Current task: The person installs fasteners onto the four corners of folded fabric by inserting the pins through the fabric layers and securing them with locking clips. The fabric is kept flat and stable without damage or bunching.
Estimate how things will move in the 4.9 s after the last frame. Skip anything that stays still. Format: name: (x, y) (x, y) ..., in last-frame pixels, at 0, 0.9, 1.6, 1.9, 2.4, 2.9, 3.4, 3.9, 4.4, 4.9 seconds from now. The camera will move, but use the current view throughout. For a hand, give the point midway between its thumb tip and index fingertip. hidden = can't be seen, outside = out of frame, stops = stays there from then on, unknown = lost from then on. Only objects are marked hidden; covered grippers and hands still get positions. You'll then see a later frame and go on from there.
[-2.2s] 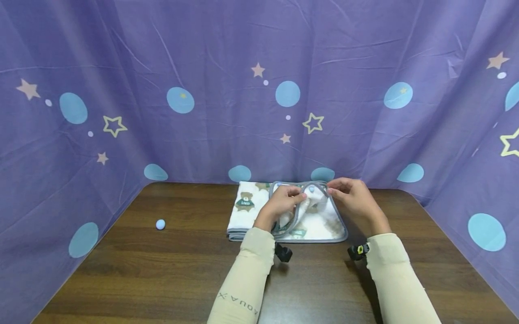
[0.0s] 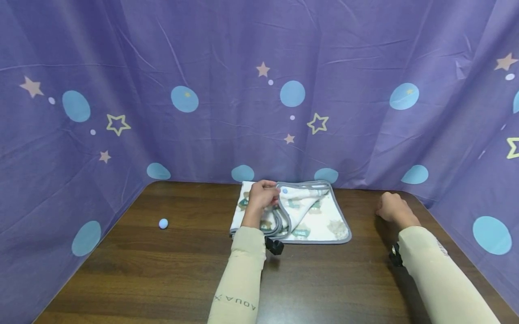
folded bear-print blanket: (289, 213) (288, 212) (288, 212) (288, 212) (287, 211) (282, 212) (279, 211) stops
small blue fastener pin: hidden (380, 208) (372, 211) (367, 216) (365, 216) hidden hidden hidden hidden hidden
left hand: (273, 188) (313, 212) (325, 237) (323, 241) (320, 230) (309, 208) (304, 202) (300, 198) stops
right hand: (375, 213) (373, 210) (368, 214) (363, 216) (361, 217) (348, 212) (326, 207) (315, 203) (311, 199) (309, 195)

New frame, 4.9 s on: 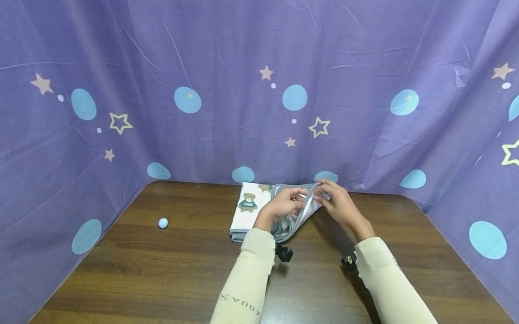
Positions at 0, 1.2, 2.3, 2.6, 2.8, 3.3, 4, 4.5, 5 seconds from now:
round blue fastener cap: (163, 222) (163, 222) (163, 222) (163, 222) (163, 222) (165, 225) (168, 220) (168, 218) (181, 208)
left hand: (301, 200) (299, 202) (217, 201) (192, 202) (176, 204) (160, 219) (163, 221) (164, 221) (178, 210)

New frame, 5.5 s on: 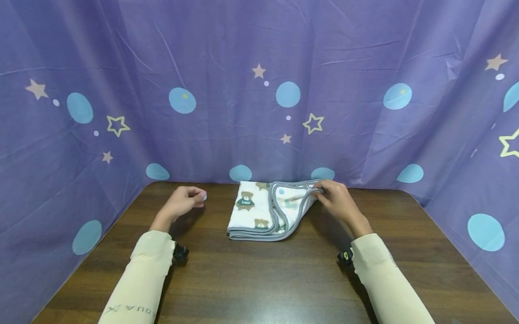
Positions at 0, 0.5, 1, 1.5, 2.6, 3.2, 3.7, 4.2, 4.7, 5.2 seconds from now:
round blue fastener cap: (204, 196) (234, 193) (264, 191) (295, 188) (307, 185) (308, 188) (310, 191) (318, 201) (325, 214) (330, 224)
left hand: (199, 194) (234, 187) (271, 190) (291, 187) (302, 184) (304, 187) (288, 189) (256, 192) (236, 199) (234, 206)
right hand: (307, 193) (307, 193) (308, 193) (307, 192) (308, 192) (309, 193) (311, 197) (322, 205) (331, 216) (338, 228)

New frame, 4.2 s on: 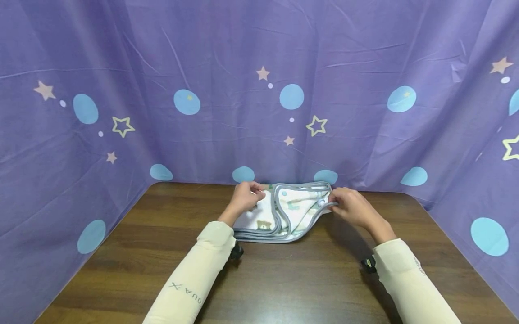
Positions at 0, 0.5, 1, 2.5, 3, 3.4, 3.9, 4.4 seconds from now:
round blue fastener cap: (321, 202) (327, 216) (332, 226) stops
left hand: (258, 193) (239, 200) (236, 207) stops
right hand: (325, 207) (334, 217) (341, 230) (301, 204) (275, 192) (267, 192) (269, 196) (272, 197)

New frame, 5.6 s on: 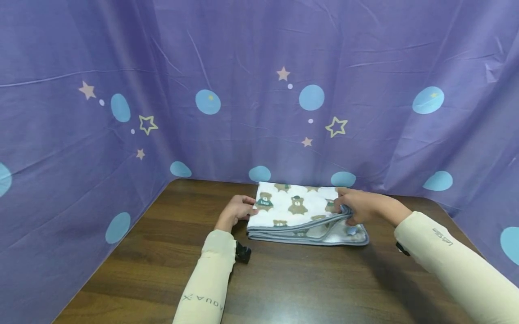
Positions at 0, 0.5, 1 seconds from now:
right hand: (336, 220) (344, 232) unknown

